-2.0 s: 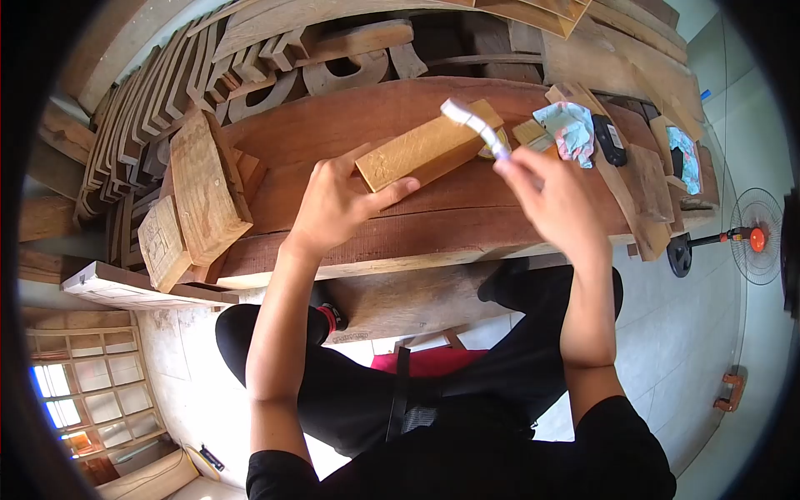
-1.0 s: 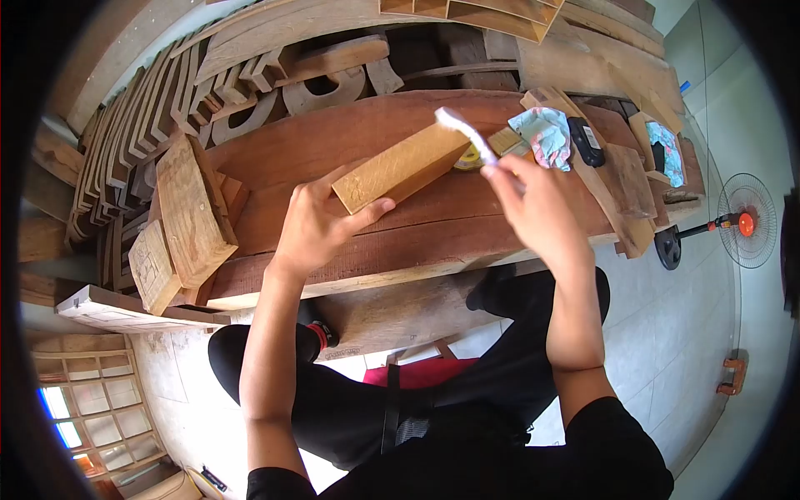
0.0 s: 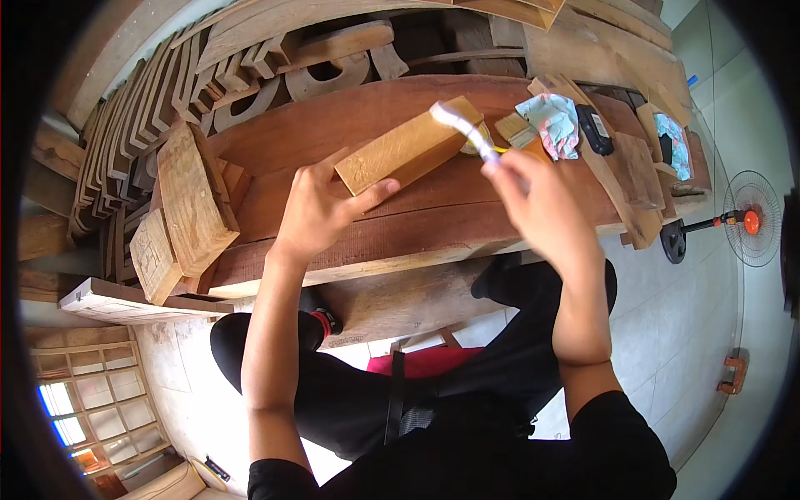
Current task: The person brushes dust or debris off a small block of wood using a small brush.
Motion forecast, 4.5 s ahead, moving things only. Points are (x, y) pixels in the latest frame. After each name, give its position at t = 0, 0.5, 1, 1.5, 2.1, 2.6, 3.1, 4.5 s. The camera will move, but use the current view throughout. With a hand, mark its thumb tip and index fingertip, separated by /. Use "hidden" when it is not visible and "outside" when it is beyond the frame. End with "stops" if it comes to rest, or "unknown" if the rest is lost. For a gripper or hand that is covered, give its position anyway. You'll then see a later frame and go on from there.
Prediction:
white and purple toothbrush: (482, 146) (449, 171) (464, 165) (480, 140) (459, 169) (485, 146) (490, 145) (431, 184)
small rectangular wooden block: (410, 149) (410, 147) (410, 148) (414, 152) (411, 147) (421, 155) (428, 156) (412, 147)
left hand: (394, 186)/(369, 160) (389, 186)/(369, 157) (394, 188)/(370, 153) (395, 190)/(371, 146) (395, 189)/(371, 155) (397, 192)/(368, 151) (403, 197)/(379, 149) (394, 193)/(366, 134)
right hand: (491, 165)/(505, 173) (465, 185)/(484, 196) (476, 188)/(490, 195) (486, 165)/(498, 171) (474, 197)/(483, 201) (472, 184)/(484, 191) (490, 164)/(500, 169) (444, 207)/(455, 209)

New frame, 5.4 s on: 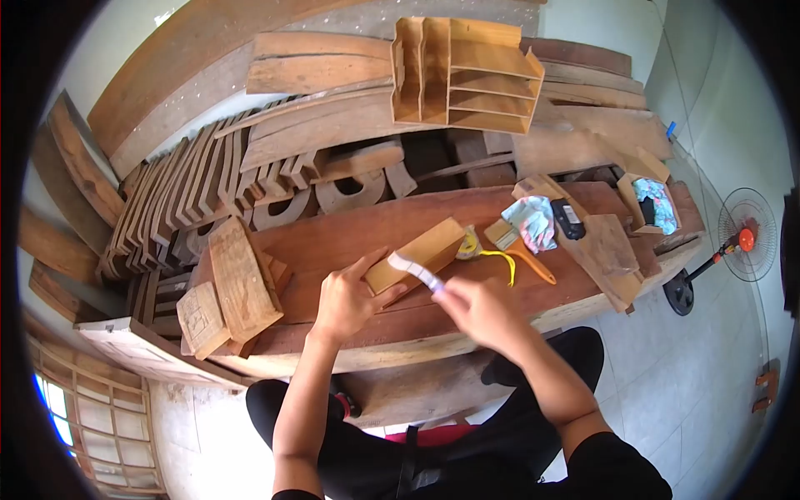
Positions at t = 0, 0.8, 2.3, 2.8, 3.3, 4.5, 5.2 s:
white and purple toothbrush: (430, 279) (424, 288) (453, 270) (440, 278) (441, 279) (438, 268) (424, 277)
right hand: (436, 295)/(448, 296) (429, 304)/(438, 304) (457, 284)/(462, 284) (449, 295)/(455, 295) (450, 295)/(456, 295) (443, 288)/(450, 288) (428, 293)/(436, 297)

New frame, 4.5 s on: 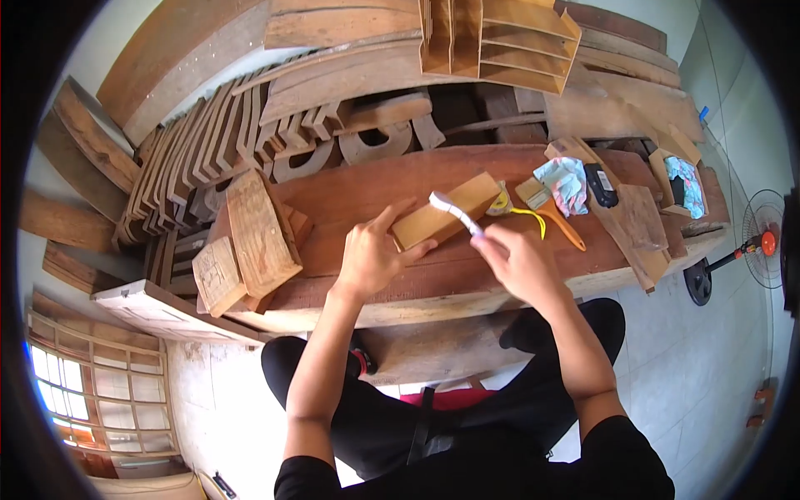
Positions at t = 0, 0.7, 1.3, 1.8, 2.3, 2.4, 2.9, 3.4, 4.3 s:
white and purple toothbrush: (469, 222) (454, 230) (451, 246) (446, 248) (443, 257) (448, 248) (452, 246) (452, 250) (508, 200)
left hand: (430, 245)/(411, 201) (430, 246)/(408, 206) (437, 247)/(416, 207) (433, 250)/(414, 210) (433, 248)/(418, 207) (432, 249)/(416, 209) (431, 249)/(418, 211) (425, 245)/(408, 214) (434, 243)/(415, 217)
right hand: (473, 243)/(480, 244) (457, 248)/(465, 253) (456, 266)/(467, 267) (452, 262)/(461, 264) (449, 271)/(460, 269) (454, 266)/(463, 264) (462, 263)/(471, 265) (468, 263)/(477, 263) (506, 217)/(513, 221)

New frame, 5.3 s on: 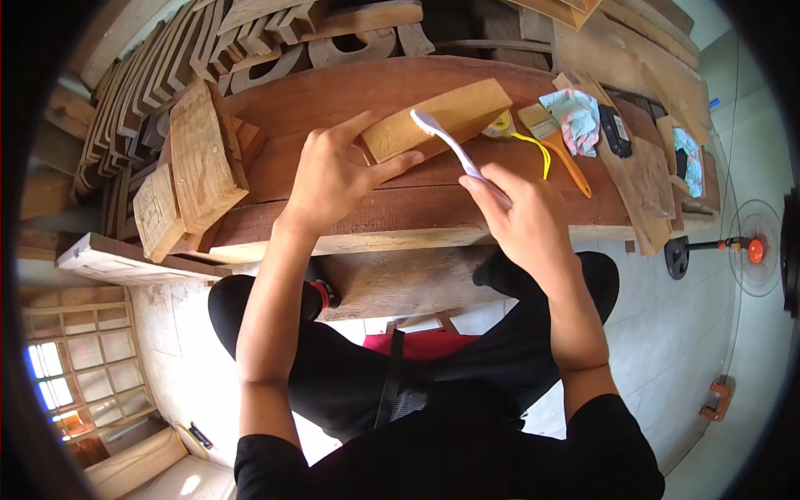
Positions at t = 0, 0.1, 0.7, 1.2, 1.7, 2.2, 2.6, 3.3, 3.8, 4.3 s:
white and purple toothbrush: (464, 159) (502, 125) (481, 136) (444, 172) (436, 173) (435, 171) (444, 157) (434, 178) stops
right hand: (473, 177)/(483, 178) (502, 148)/(509, 156) (483, 163)/(494, 174) (451, 188)/(462, 190) (443, 198)/(457, 195) (447, 189)/(457, 185) (449, 184)/(461, 186) (439, 202)/(450, 196) (435, 205)/(449, 195) (441, 206)/(454, 203)

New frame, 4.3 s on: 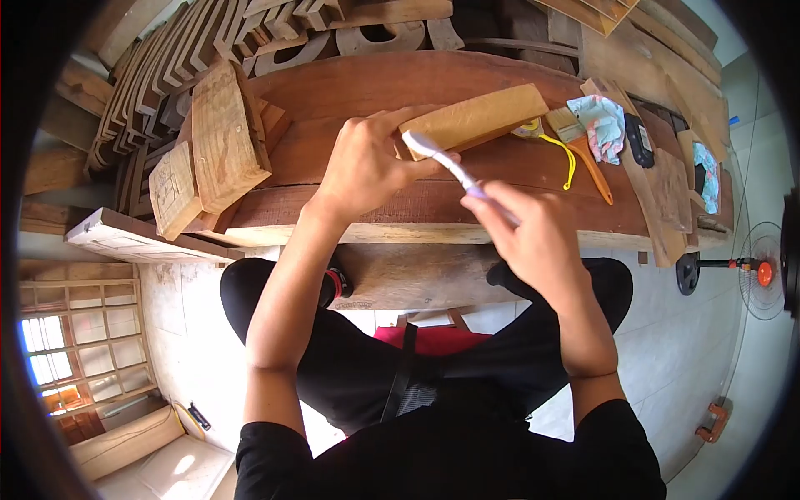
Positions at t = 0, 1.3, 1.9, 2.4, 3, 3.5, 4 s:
white and purple toothbrush: (464, 177) (499, 144) (465, 173) (469, 162) (479, 165) (466, 168) (503, 135)
left hand: (448, 163)/(416, 115) (447, 164)/(415, 115) (448, 163)/(416, 114) (451, 159)/(429, 103) (449, 163)/(421, 121) (444, 161)/(425, 109) (452, 159)/(427, 108)
right hand: (471, 201)/(483, 199) (492, 177)/(500, 180) (471, 198)/(481, 192) (474, 188)/(487, 190) (487, 185)/(492, 180) (471, 197)/(480, 193) (502, 164)/(503, 164)

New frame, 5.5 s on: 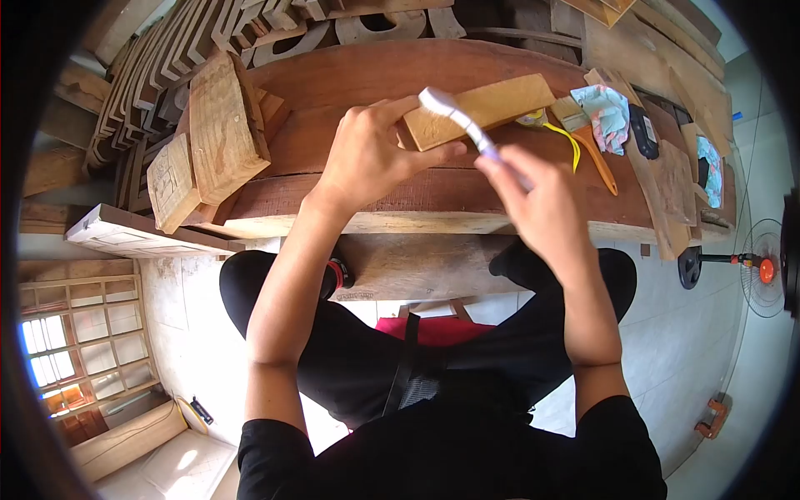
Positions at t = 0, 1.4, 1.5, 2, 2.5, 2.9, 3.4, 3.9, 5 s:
white and purple toothbrush: (480, 139) (476, 159) (494, 135) (485, 151) (477, 159) (533, 122) (508, 141) (530, 138) (547, 113)
small rectangular wooden block: (479, 110) (479, 108) (476, 106) (475, 106) (476, 107) (474, 105) (476, 107) (473, 104) (492, 95)
left hand: (453, 153)/(421, 105) (451, 150)/(430, 95) (452, 144)/(427, 94) (446, 142)/(419, 91) (448, 143)/(422, 97) (451, 144)/(420, 103) (455, 143)/(427, 103) (450, 140)/(419, 104) (491, 107)/(459, 75)
right hand: (480, 165)/(490, 165) (485, 178)/(495, 177) (501, 163)/(508, 170) (492, 175)/(503, 180) (484, 183)/(497, 188) (533, 148)/(542, 165) (515, 161)/(525, 169) (530, 161)/(541, 173) (570, 133)/(566, 152)

